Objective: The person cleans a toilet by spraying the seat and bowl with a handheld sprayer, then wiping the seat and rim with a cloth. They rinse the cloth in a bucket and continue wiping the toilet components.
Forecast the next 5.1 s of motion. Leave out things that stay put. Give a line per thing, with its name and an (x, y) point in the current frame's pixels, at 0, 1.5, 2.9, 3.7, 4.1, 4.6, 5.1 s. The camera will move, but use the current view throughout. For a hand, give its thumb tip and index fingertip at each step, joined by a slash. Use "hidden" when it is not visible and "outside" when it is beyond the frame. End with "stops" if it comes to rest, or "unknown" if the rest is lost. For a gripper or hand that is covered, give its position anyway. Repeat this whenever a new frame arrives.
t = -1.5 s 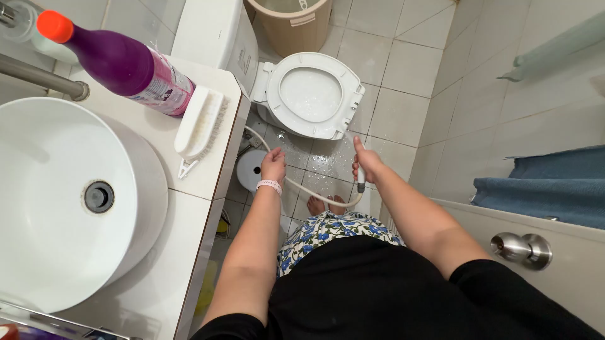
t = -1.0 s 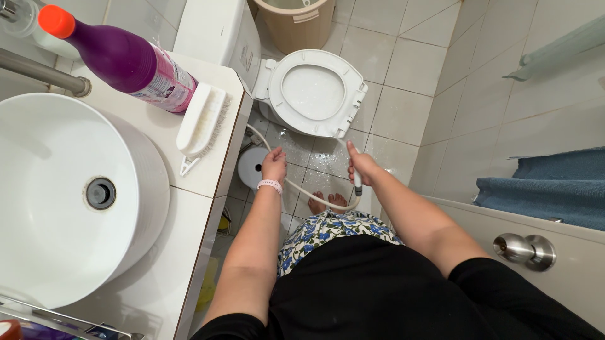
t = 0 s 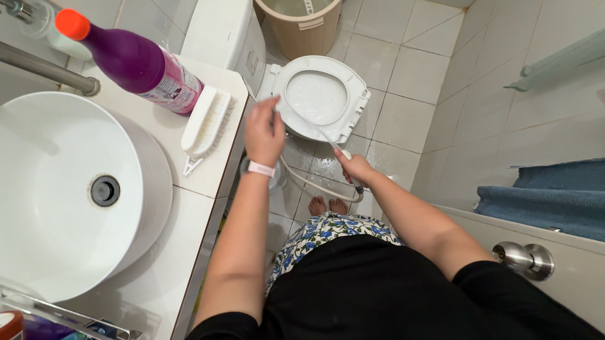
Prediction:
white handheld bidet sprayer: (352, 171) (349, 159) (330, 151) (383, 132) (374, 119) (370, 140) (391, 139)
left hand: (276, 116)/(277, 100) (318, 131)/(320, 123) (289, 144)/(292, 140) (313, 140)/(312, 135) (313, 139)/(312, 134) (314, 136)/(313, 131) (321, 137)/(320, 132)
right hand: (336, 149)/(345, 170) (334, 143)/(341, 162) (315, 144)/(322, 158) (376, 105)/(377, 127) (361, 100)/(366, 122) (354, 130)/(368, 150) (381, 119)/(385, 139)

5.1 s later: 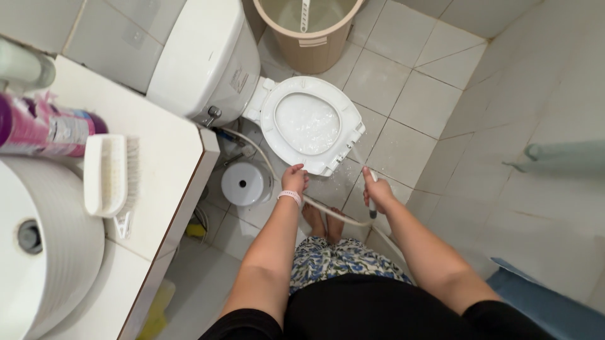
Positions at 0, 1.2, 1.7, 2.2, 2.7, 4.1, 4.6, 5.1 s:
white handheld bidet sprayer: (372, 192) (367, 171) (367, 168) (358, 168) (340, 180) (324, 199) (319, 195) (326, 186)
white toilet seat with hinged lid: (310, 125) (313, 127) (339, 112) (315, 116) (298, 129) (297, 141) (299, 141) (304, 133)
left hand: (301, 172)/(302, 165) (347, 159)/(333, 152) (343, 113)/(336, 118) (331, 118)/(323, 115) (292, 107)/(297, 111) (286, 174)/(288, 173) (290, 179)/(278, 184) (294, 172)/(279, 175)
right hand: (365, 168)/(366, 189) (357, 159)/(361, 179) (355, 155)/(358, 178) (345, 156)/(348, 179) (326, 177)/(331, 191) (310, 198)/(320, 209) (306, 195)/(319, 205) (314, 184)/(324, 197)

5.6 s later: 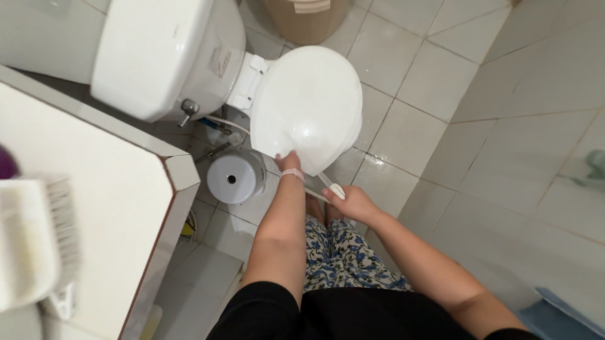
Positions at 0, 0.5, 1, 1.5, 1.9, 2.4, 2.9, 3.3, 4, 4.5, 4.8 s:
white handheld bidet sprayer: (339, 194) (379, 193) (375, 188) (356, 205) (334, 219) (326, 218) (338, 233) (364, 242) (391, 244) (398, 243) (382, 258)
left hand: (296, 152)/(282, 153) (318, 142)/(322, 136) (307, 146)/(308, 138) (313, 147)/(317, 143) (291, 140)/(300, 151) (255, 178)/(258, 173) (249, 190)/(252, 179) (246, 182)/(250, 172) (254, 189)/(251, 178) (266, 198)/(265, 185) (267, 200)/(265, 188)
right hand: (325, 191)/(334, 205) (359, 180)/(373, 206) (356, 173)/(366, 199) (338, 197)/(351, 219) (317, 216)/(327, 231) (308, 210)/(321, 226) (320, 226)/(336, 246) (346, 228)/(360, 251) (378, 216)/(381, 239) (388, 210)/(388, 235) (368, 220)/(374, 246)

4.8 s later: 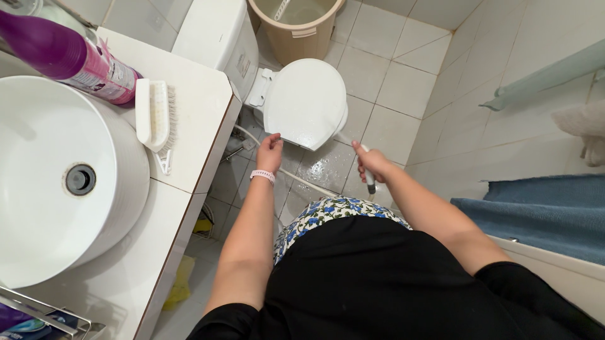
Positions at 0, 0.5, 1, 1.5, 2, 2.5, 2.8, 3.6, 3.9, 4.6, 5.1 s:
white handheld bidet sprayer: (368, 170) (340, 164) (328, 162) (330, 157) (315, 138) (336, 132) (360, 141) (355, 152) (360, 164) (341, 161) (339, 137)
left hand: (282, 142)/(280, 136) (275, 149)/(273, 143) (269, 154)/(267, 148) (270, 156)/(267, 149) (266, 158)/(264, 151) (268, 159)/(266, 152) (274, 159)/(272, 152) (278, 160)/(277, 153) (279, 159)/(278, 153) (286, 156)/(284, 150) (313, 110)/(316, 110)
right hand: (354, 141)/(361, 163) (323, 160)/(339, 176) (311, 161)/(329, 175) (314, 155)/(325, 162) (296, 132)/(310, 147) (321, 117)/(330, 139) (349, 117)/(352, 139) (343, 131)/(348, 153) (347, 140)/(353, 161) (327, 151)/(338, 169) (327, 133)/(335, 145)

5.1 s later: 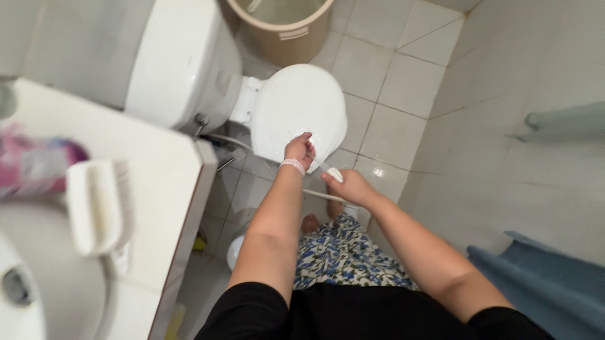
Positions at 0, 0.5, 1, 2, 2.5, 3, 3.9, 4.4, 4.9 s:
white handheld bidet sprayer: (337, 178) (376, 126) (381, 130) (385, 141) (373, 166) (331, 215) (293, 231) (325, 217) (309, 236)
white toilet seat with hinged lid: (297, 116) (297, 116) (298, 114) (301, 104) (291, 135) (284, 155) (282, 163) stops
left hand: (306, 133)/(310, 133) (338, 111)/(330, 104) (325, 111)/(333, 79) (324, 110)/(332, 79) (300, 174)/(297, 170) (265, 206)/(227, 194) (247, 219)/(219, 212) (249, 217)/(230, 202) (243, 218)/(220, 215)
right hand: (323, 176)/(333, 186) (367, 96)/(369, 119) (378, 105)/(377, 126) (384, 112)/(381, 134) (365, 139)/(366, 161) (314, 215)/(325, 226) (276, 242)/(292, 237) (309, 219)/(329, 229) (293, 242)/(304, 244)

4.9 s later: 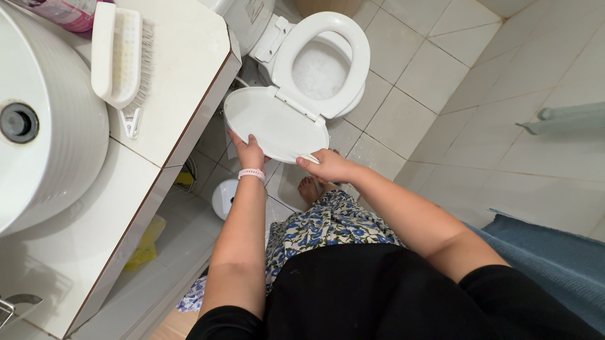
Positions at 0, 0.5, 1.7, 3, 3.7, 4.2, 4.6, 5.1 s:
white handheld bidet sprayer: (312, 161) (351, 158) (358, 165) (347, 135) (365, 120) (370, 154) (387, 140) (368, 158)
left hand: (251, 137)/(228, 130) (254, 135)/(231, 126) (257, 134)/(231, 125) (262, 132)/(231, 120) stops
right hand: (297, 160)/(305, 171) (332, 152)/(353, 170) (332, 141)/(348, 159) (338, 123)/(340, 144) (360, 98)/(355, 125) (377, 115)/(369, 140) (396, 109)/(384, 132) (374, 120)/(366, 144)

